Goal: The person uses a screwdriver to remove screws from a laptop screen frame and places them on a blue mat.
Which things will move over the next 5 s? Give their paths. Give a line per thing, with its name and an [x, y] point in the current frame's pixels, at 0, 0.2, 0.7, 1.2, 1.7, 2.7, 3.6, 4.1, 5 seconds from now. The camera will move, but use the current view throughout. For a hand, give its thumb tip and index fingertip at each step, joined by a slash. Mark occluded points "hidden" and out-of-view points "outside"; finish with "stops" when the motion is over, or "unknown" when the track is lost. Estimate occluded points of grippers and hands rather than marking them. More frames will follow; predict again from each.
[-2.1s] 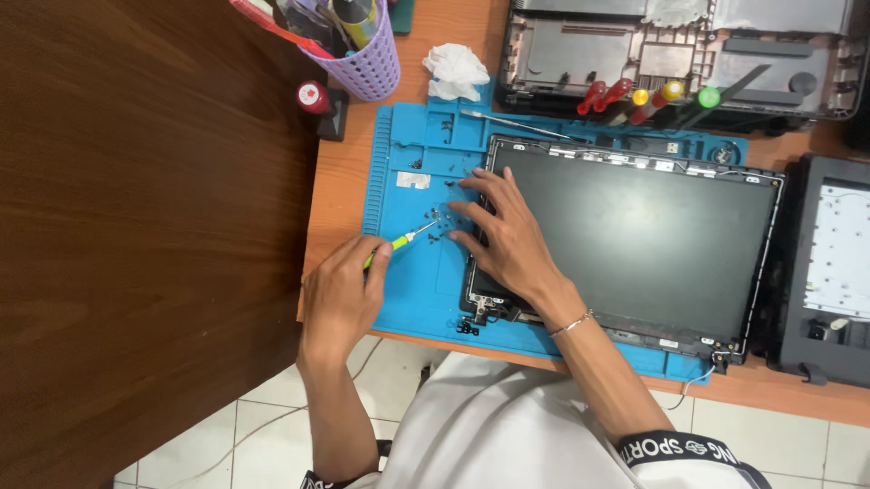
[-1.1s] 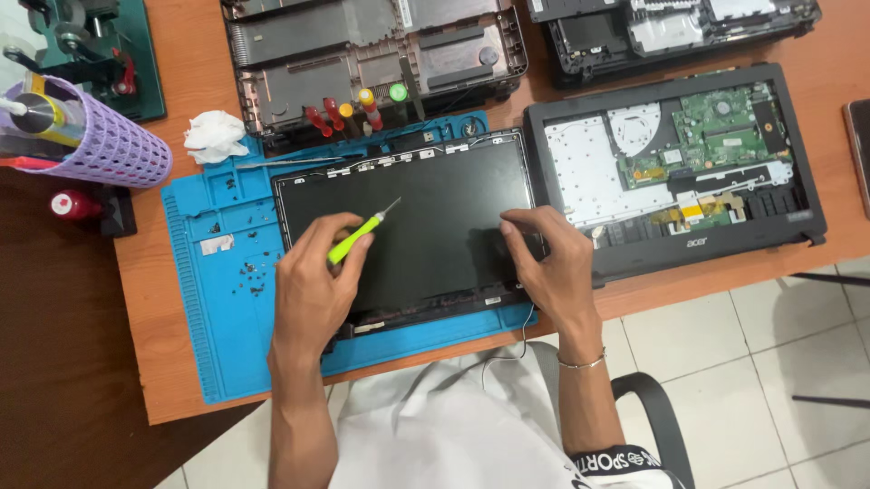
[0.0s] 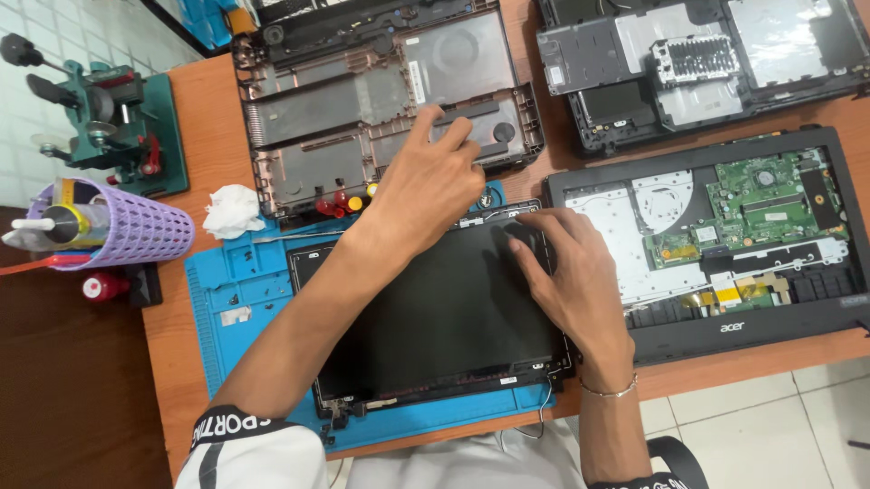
long metal hinge bracket: hidden hidden hidden hidden hidden [722, 284] [640, 274] [494, 269] [286, 299]
left hand: [451, 185]/[451, 183] [457, 182]/[454, 177] [459, 187]/[453, 184] [465, 187]/[461, 182] [560, 219]/[557, 192] [634, 326]/[628, 316] [615, 292]/[610, 286] [478, 327]/[478, 323] [290, 379]/[304, 378]
right hand: [516, 243]/[525, 219] [514, 242]/[523, 218] [520, 245]/[528, 219] [524, 248]/[534, 221] [647, 262]/[656, 248] [810, 286]/[814, 265] [726, 255]/[837, 207] [546, 370]/[550, 345] [482, 323]/[521, 269]

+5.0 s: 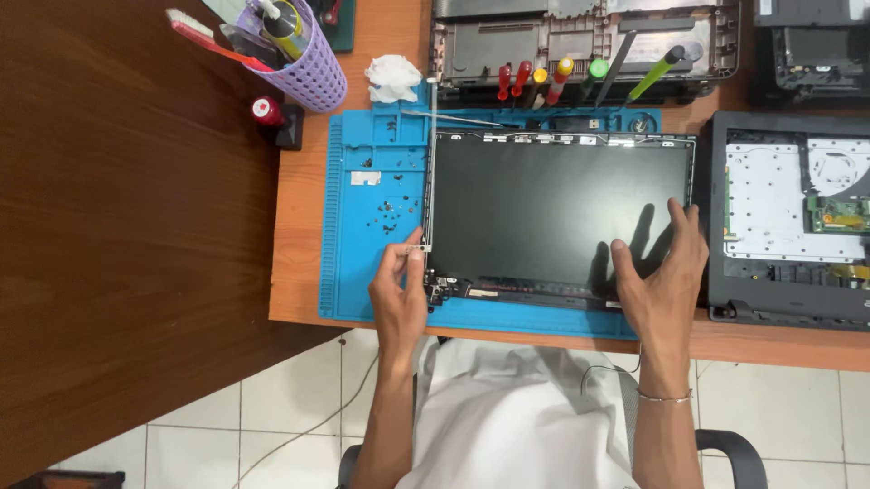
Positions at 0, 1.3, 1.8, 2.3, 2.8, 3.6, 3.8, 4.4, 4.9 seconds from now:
long metal hinge bracket: [431, 174] [618, 221] [635, 229] [639, 226] [645, 219] stops
laptop screen assembly: [560, 220] [517, 207] stops
left hand: [416, 250]/[423, 255] [578, 284]/[577, 286] [603, 288]/[596, 308] [617, 289]/[601, 304] [628, 264]/[646, 229] [635, 269]/[648, 226] [637, 267]/[648, 225] [633, 240]/[648, 205] [630, 203]/[641, 163]
right hand: [614, 247]/[675, 202] [624, 287]/[634, 258] [628, 323]/[627, 288] [628, 323]/[633, 307] [640, 327]/[641, 312] [639, 331]/[638, 313] [641, 329]/[638, 311] [633, 328]/[636, 309] [623, 335]/[635, 299]

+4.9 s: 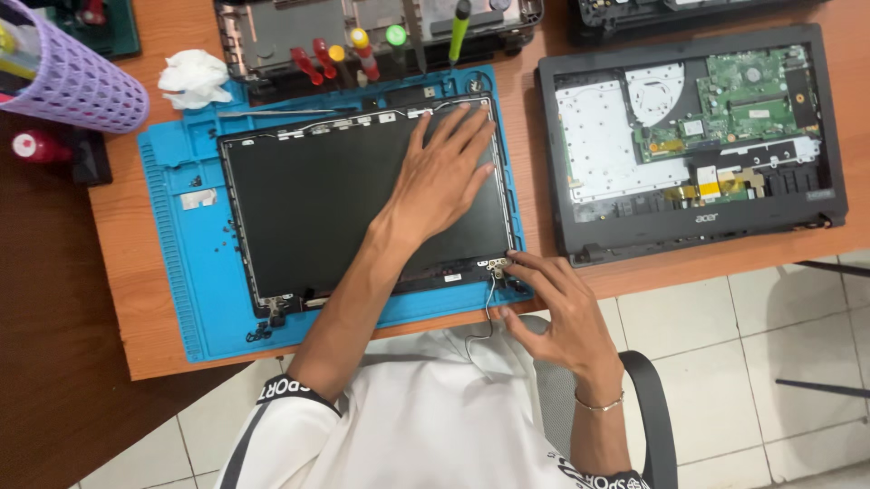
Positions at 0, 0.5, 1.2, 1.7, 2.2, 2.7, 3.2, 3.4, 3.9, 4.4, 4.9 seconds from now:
lime-green screwdriver: [458, 37] [458, 37] [444, 40] [433, 43] [103, 190] [132, 264] [137, 264] [134, 263] [142, 256] [153, 260] [206, 243]
long metal hinge bracket: [502, 185] [499, 163] stops
tiny screw: hidden hidden hidden hidden hidden [178, 255] [178, 255] [178, 256] [185, 253] [211, 255] [283, 242]
left hand: [488, 170]/[489, 125] [453, 98]/[450, 76] [468, 33]/outside [424, 13]/outside [67, 188]/[40, 176] [100, 265]/[97, 260] [102, 268]/[101, 263] [101, 266]/[100, 261] [107, 258]/[107, 253] [102, 264]/[103, 255] [161, 241]/[153, 230]
right hand: [503, 307]/[507, 268] [502, 217]/[509, 192] [449, 121]/[464, 79] [445, 127]/[464, 74] [366, 174]/[362, 113] [260, 239]/[236, 203] [266, 241]/[240, 209] [271, 244]/[248, 212] [275, 246]/[253, 214] [266, 255]/[253, 228] [297, 244]/[300, 232]

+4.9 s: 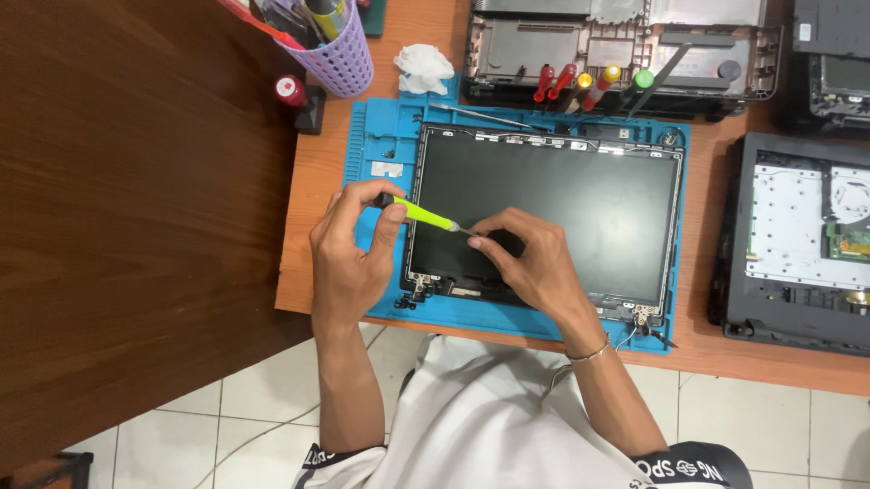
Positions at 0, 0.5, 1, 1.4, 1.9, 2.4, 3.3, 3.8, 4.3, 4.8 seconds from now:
lime-green screwdriver: [424, 216] [463, 212] [558, 209] [663, 171] [733, 127] [740, 122] hidden hidden hidden hidden
tiny screw: [472, 235] [510, 236] [573, 228] [679, 199] hidden hidden hidden hidden hidden hidden
left hand: [403, 203]/[392, 191] [444, 198]/[433, 186] [556, 207]/[540, 191] [658, 173]/[656, 147] [734, 127]/[737, 105] [742, 121]/[743, 101] [685, 135]/[707, 125] [707, 147]/[742, 122] [722, 152]/[752, 133] [700, 153]/[721, 133]
right hand: [473, 241]/[477, 231] [502, 242]/[511, 235] [562, 237]/[573, 229] [648, 233]/[680, 198] [650, 216]/[693, 174] [651, 214]/[693, 173] [643, 219]/[688, 173] stops

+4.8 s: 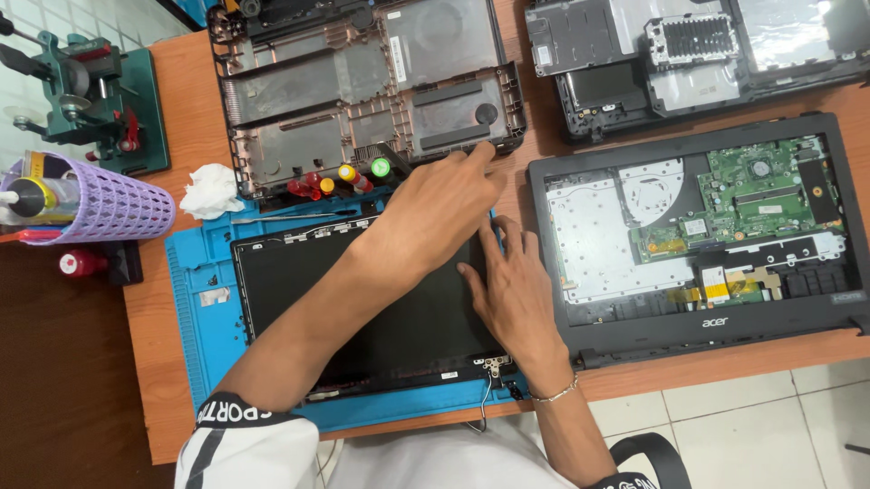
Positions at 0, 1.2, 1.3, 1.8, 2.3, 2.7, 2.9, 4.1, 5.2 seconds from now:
lime-green screwdriver: hidden hidden hidden hidden hidden [264, 306] [198, 351] [210, 386] [215, 385]
left hand: [471, 200]/[482, 175] [464, 208]/[465, 194] [471, 207]/[479, 184] [461, 202]/[461, 192] [428, 214]/[436, 199] [262, 315]/[253, 306] [195, 357]/[190, 346] [191, 404]/[225, 398] [216, 389]/[210, 382]
right hand: [463, 269]/[483, 213] [464, 270]/[479, 218] [465, 270]/[477, 220] [463, 271]/[479, 217] [459, 276]/[482, 222] [376, 307]/[376, 258] [309, 325]/[297, 294] [256, 324]/[244, 321] [275, 327]/[257, 319]

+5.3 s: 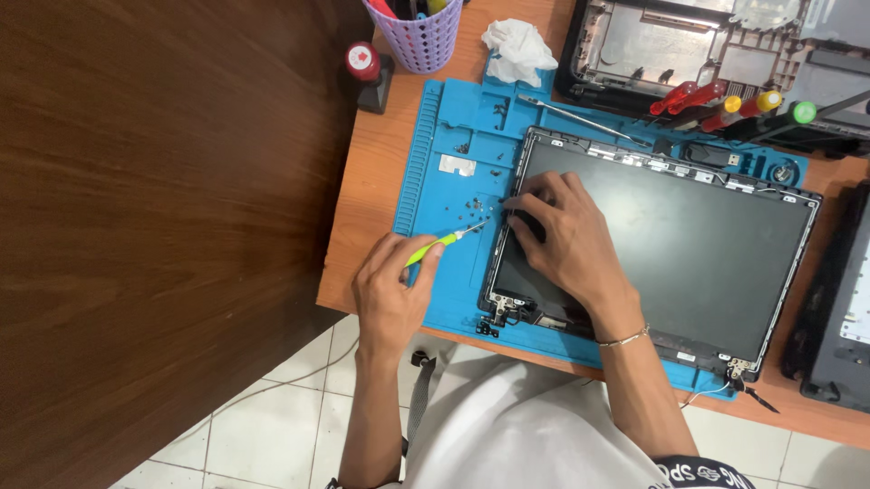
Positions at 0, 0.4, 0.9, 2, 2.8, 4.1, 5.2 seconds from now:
lime-green screwdriver: [435, 246] [437, 243] [443, 247] [537, 236] [846, 217] hidden hidden
tiny screw: [485, 221] [488, 220] [505, 226] [589, 242] hidden hidden hidden
left hand: [438, 248]/[433, 240] [440, 246]/[435, 238] [443, 247]/[438, 244] [539, 242]/[528, 233] [838, 223]/[826, 205] [863, 202]/outside [862, 208]/outside
right hand: [515, 224]/[509, 207] [512, 228]/[508, 207] [506, 239]/[507, 222] [575, 253]/[582, 227] [757, 286]/[822, 255] [755, 287]/[813, 256] [754, 291]/[812, 260]

